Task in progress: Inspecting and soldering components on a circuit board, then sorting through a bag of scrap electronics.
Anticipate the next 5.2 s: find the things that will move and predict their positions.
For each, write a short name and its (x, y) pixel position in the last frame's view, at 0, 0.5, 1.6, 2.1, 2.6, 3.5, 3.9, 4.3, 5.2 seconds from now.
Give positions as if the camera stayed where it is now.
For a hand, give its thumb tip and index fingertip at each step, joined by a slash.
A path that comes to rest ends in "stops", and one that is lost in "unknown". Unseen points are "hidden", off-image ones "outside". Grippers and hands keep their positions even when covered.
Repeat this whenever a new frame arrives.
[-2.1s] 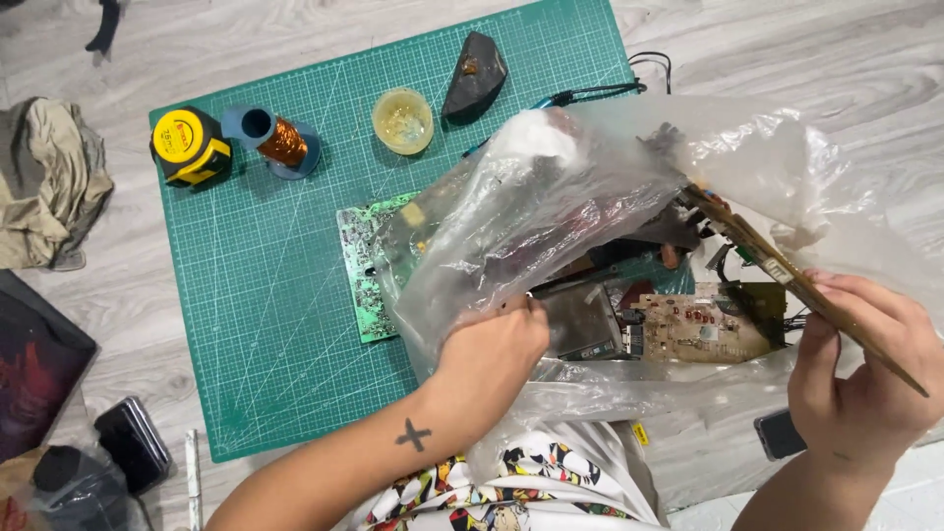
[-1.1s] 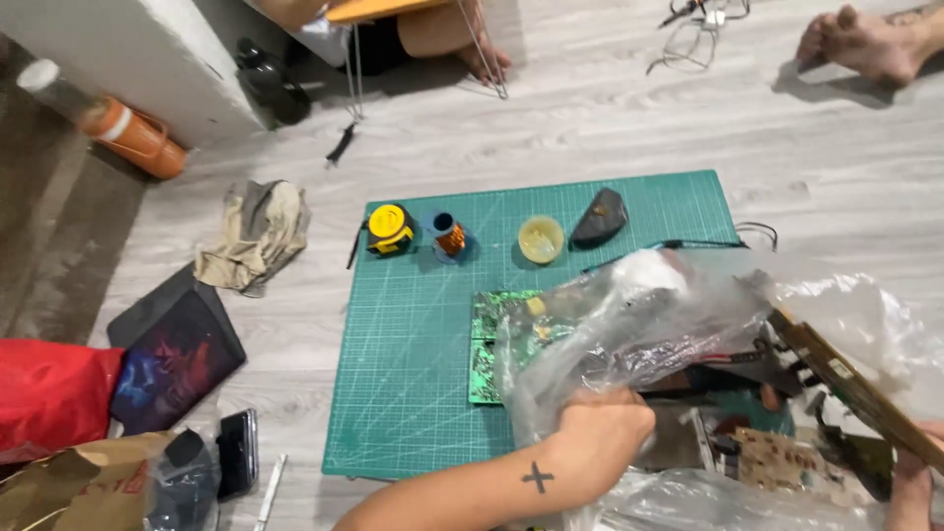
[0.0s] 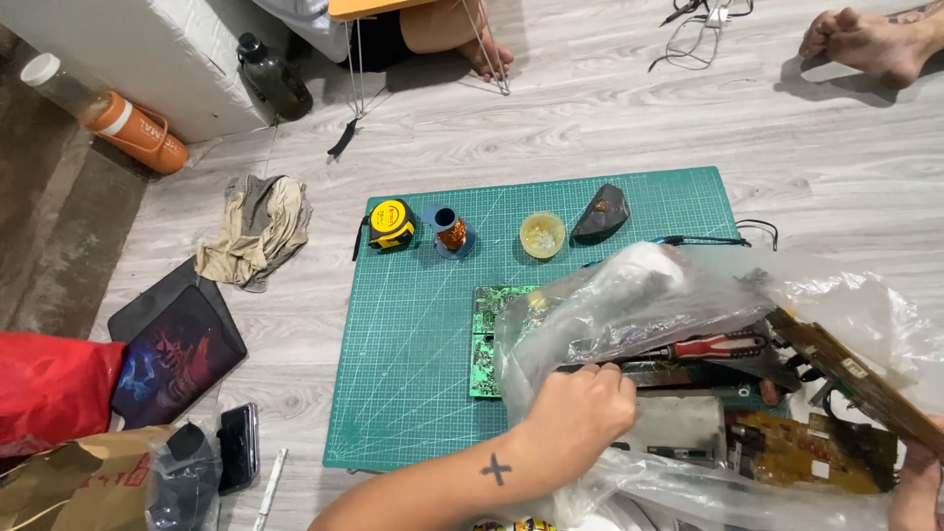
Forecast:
translucent plastic bag: (705, 376) (705, 376) (705, 376) (705, 376) (705, 376) (722, 390) (711, 395) (711, 395) (698, 394)
brown circuit board with colorful components: (855, 376) (856, 376) (902, 399) (903, 411) (911, 416) (797, 375) (792, 382) (793, 384) (790, 394)
dark green circuit board: (667, 425) (675, 421) (742, 395) (754, 400) (726, 300) (823, 457) (820, 470) (829, 476) (820, 469)
dark red sandpaper strip: hidden hidden hidden (688, 407) (688, 407) (688, 407) (668, 430) (681, 442) (649, 395)
left hand: (604, 401)/(608, 398) (618, 397)/(603, 400) (654, 397)/(657, 389) (673, 368)/(678, 353) (637, 283)/(645, 264) outside/(654, 514) (580, 464)/(590, 410) (584, 486)/(599, 457) (577, 440)/(578, 391)
right hand: (926, 437)/(915, 426) (922, 434)/(917, 421) outside (943, 460)/(937, 433) (933, 454)/(932, 428) (858, 489)/(868, 457) (859, 491)/(870, 467) (860, 496)/(869, 472) (848, 486)/(860, 464)

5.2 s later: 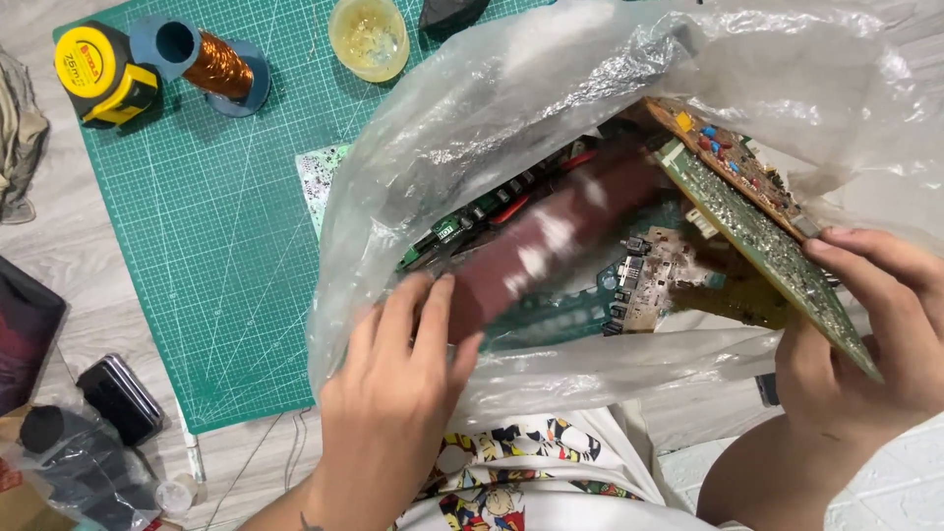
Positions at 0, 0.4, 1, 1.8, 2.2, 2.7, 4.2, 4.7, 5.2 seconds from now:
translucent plastic bag: (612, 207) (570, 228) (620, 233) (605, 209) stops
brown circuit board with colorful components: (733, 170) (721, 172) (728, 168) (719, 196) (717, 201) (716, 196) (689, 233) (702, 233) (702, 233)
dark green circuit board: (764, 255) (729, 257) (712, 230) (643, 239) (642, 244) (646, 239) (558, 302) (540, 305) (540, 305)
dark red sandpaper strip: (546, 239) (480, 255) stops
small copper ring coil: (482, 282) (482, 282) (482, 282) (482, 282) (485, 289) (490, 299) (436, 449) (487, 438) (499, 404)
left hand: (462, 333)/(442, 274) (416, 363)/(342, 295) (411, 346)/(386, 310) (431, 309)/(436, 293) (465, 298)/(480, 264) (481, 311)/(483, 292) (485, 439)/(459, 397) (514, 457)/(493, 392) (399, 372)/(417, 344)
right hand: (800, 273)/(822, 248) (771, 276)/(793, 243) (781, 288)/(782, 232) (720, 292)/(688, 240) (711, 295)/(685, 243) (718, 299)/(686, 239) (600, 352)/(589, 320) (513, 400)/(515, 368) (511, 394)/(521, 360)

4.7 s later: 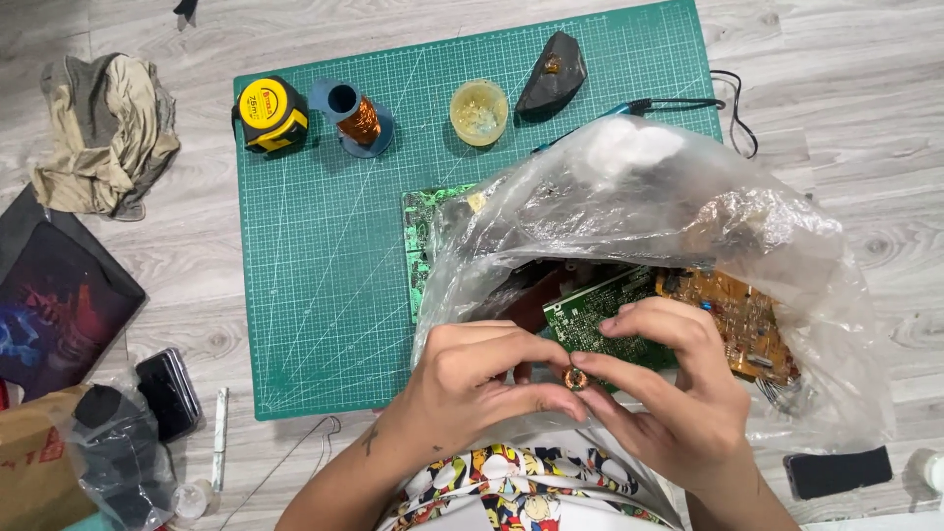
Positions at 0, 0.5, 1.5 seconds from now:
translucent plastic bag: (649, 273) (649, 273) (583, 252)
left hand: (578, 418)/(564, 369) (484, 351)/(508, 326) (378, 306)/(401, 266)
right hand: (570, 388)/(580, 358) (569, 384)/(585, 352) (476, 301)/(461, 281)

